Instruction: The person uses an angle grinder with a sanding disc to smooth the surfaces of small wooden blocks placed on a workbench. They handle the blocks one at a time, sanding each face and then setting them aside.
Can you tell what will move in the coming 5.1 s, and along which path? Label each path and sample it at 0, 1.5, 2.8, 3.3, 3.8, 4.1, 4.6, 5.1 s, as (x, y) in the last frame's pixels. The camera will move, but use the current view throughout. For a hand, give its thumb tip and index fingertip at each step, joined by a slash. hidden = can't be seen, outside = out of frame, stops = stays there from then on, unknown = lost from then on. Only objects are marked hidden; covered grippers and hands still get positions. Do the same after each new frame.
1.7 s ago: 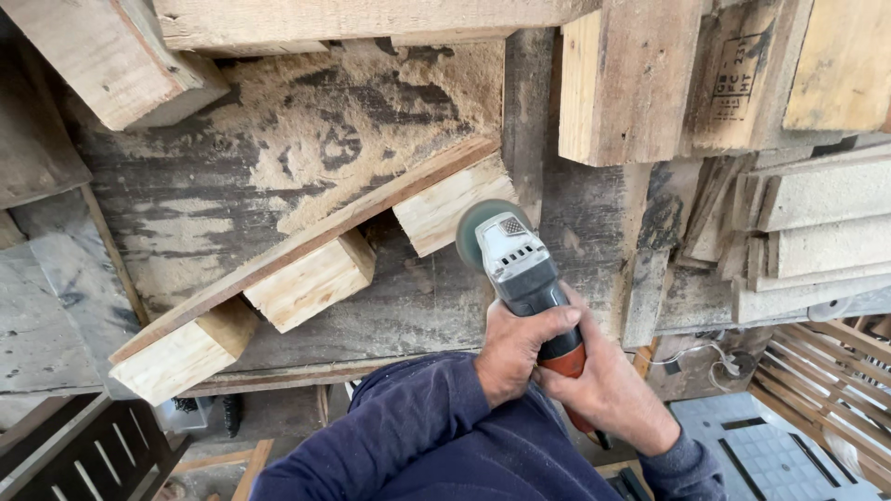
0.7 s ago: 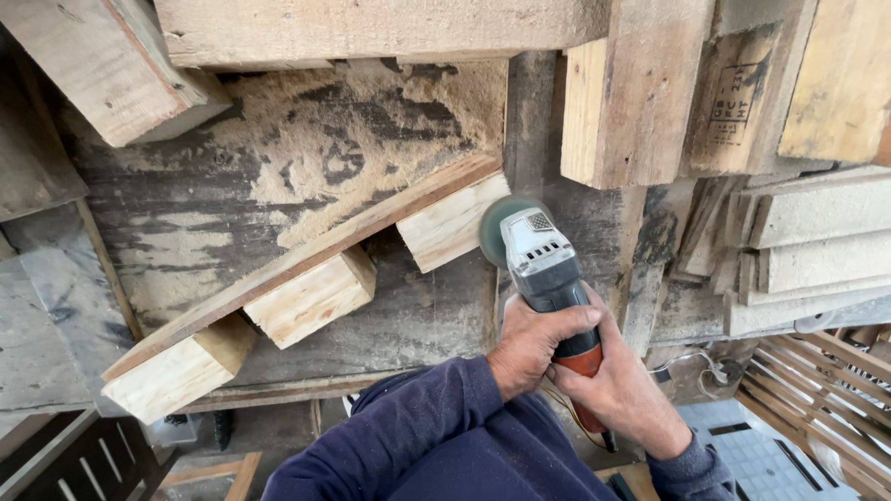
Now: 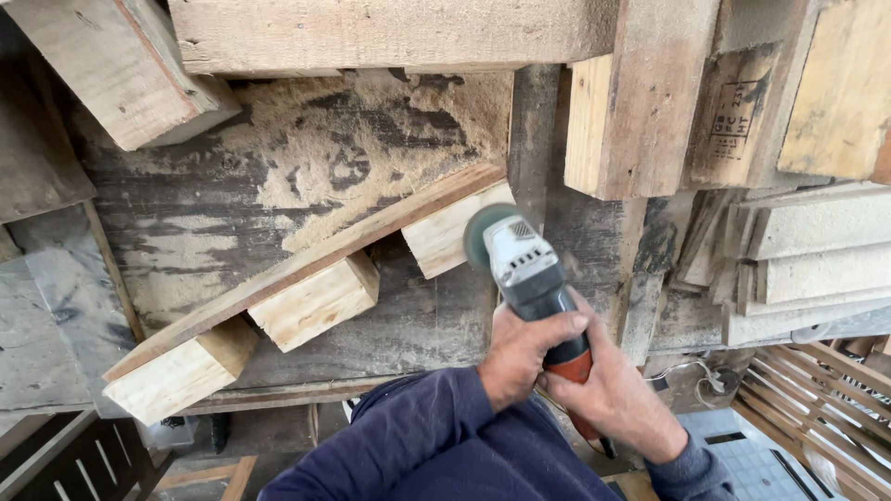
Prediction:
angle grinder with sanding disc: (537, 295) (536, 314) (553, 315) (504, 358) (546, 334) (582, 325) (494, 349) (523, 324)
left hand: (582, 311)/(572, 281) (576, 331)/(566, 313) (588, 359)/(581, 336) (540, 383)/(534, 361) (578, 363)/(570, 337) (613, 358)/(607, 334) (528, 369)/(524, 345) (557, 345)/(554, 321)
right hand: (546, 368)/(571, 273) (541, 387)/(561, 295) (548, 404)/(573, 333) (511, 439)/(536, 344) (543, 408)/(573, 325) (567, 400)/(602, 325) (514, 431)/(531, 331) (532, 404)/(566, 307)

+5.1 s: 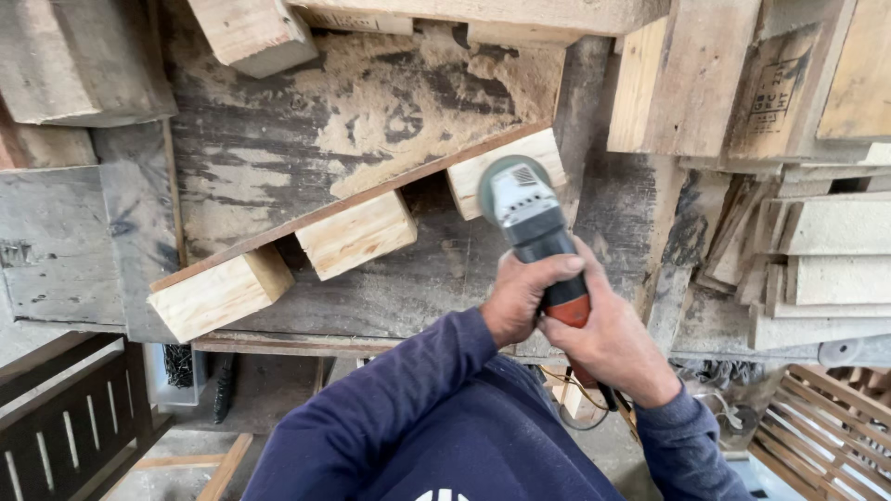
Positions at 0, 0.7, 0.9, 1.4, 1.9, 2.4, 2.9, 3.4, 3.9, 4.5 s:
angle grinder with sanding disc: (542, 244) (601, 317) (588, 341) (575, 313) (487, 295) (486, 320) (509, 317) (528, 336) (521, 313) (510, 296)
wooden slat with three attached blocks: (354, 230) (354, 230) (354, 230) (354, 230) (354, 230) (381, 197) (240, 244) (247, 237) (313, 243) (326, 229)
left hand: (574, 260)/(571, 247) (627, 358)/(618, 313) (624, 385)/(594, 316) (532, 439)/(537, 385) (427, 409)/(431, 373) (386, 233)/(367, 157) (289, 291)/(149, 255) (272, 247)/(219, 260) (363, 299)/(313, 253) (346, 264)/(339, 207)
right hand: (545, 317)/(585, 231) (572, 358)/(589, 320) (567, 361)/(577, 323) (568, 331)/(552, 302) (481, 307)/(463, 285) (468, 335)/(452, 312) (490, 335)/(478, 308) (513, 365)/(506, 320) (505, 341)/(499, 303) (487, 317)/(493, 283)

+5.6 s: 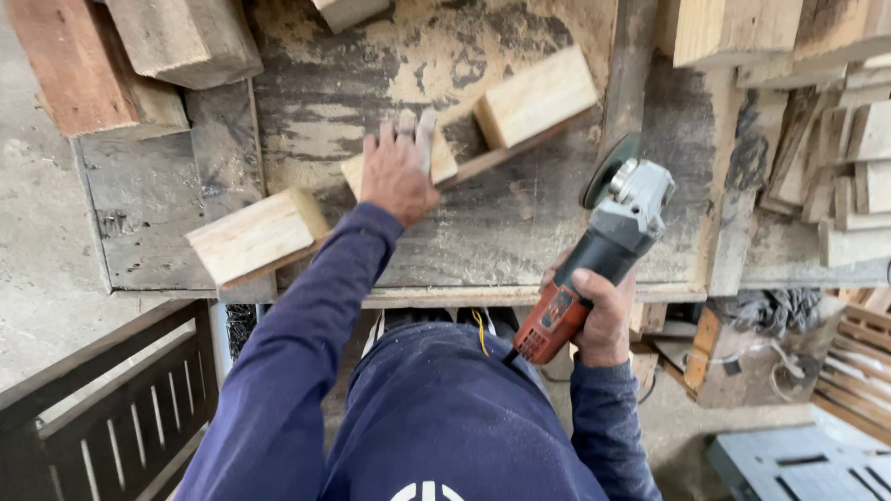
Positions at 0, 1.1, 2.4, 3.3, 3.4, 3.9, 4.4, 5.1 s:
angle grinder with sanding disc: (603, 255) (595, 260) (586, 283) (413, 266) (423, 264) (537, 286) (340, 361) (295, 350)
wooden slat with three attached blocks: (404, 170) (432, 155) (430, 169) stops
left hand: (435, 188)/(425, 110) (458, 169)/(456, 100) (610, 398)/(574, 337) (442, 378)/(428, 347) (448, 373)/(437, 341) (507, 404)/(485, 319) (374, 368)/(378, 346) (328, 349)/(334, 327)
right hand: (584, 274)/(579, 250) (577, 283)/(571, 262) (569, 342)/(559, 307) (388, 308)/(395, 286) (398, 307)/(404, 285) (509, 333)/(528, 295) (364, 412)/(355, 348) (294, 402)/(299, 335)

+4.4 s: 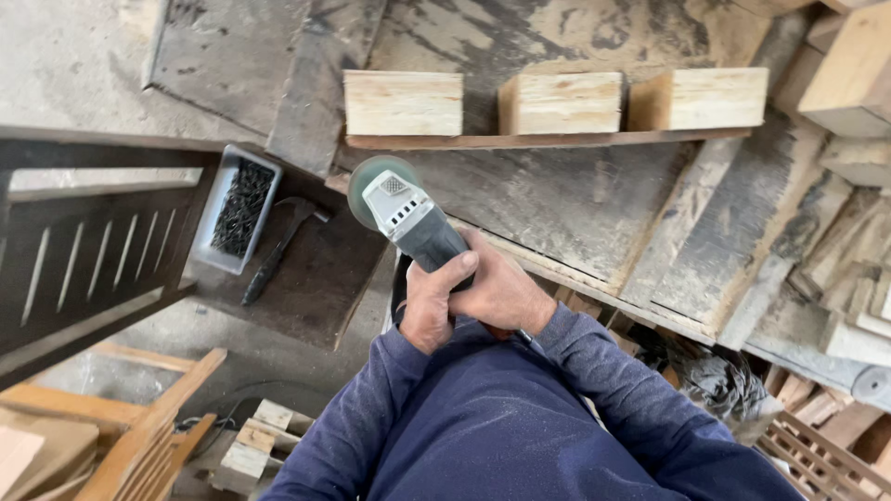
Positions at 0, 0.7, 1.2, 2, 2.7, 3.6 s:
angle grinder with sanding disc: (432, 241) (388, 212) (439, 209) (510, 216) (560, 222) (642, 219)
left hand: (470, 260)/(468, 244) (424, 225)/(423, 210) (473, 225)/(473, 214) (546, 234)/(540, 223) (596, 243)/(587, 233) (674, 240)/(661, 229)
right hand: (446, 298)/(450, 235) (385, 256)/(401, 197) (447, 263)/(458, 208) (516, 268)/(526, 219) (564, 272)/(573, 228) (645, 265)/(652, 220)

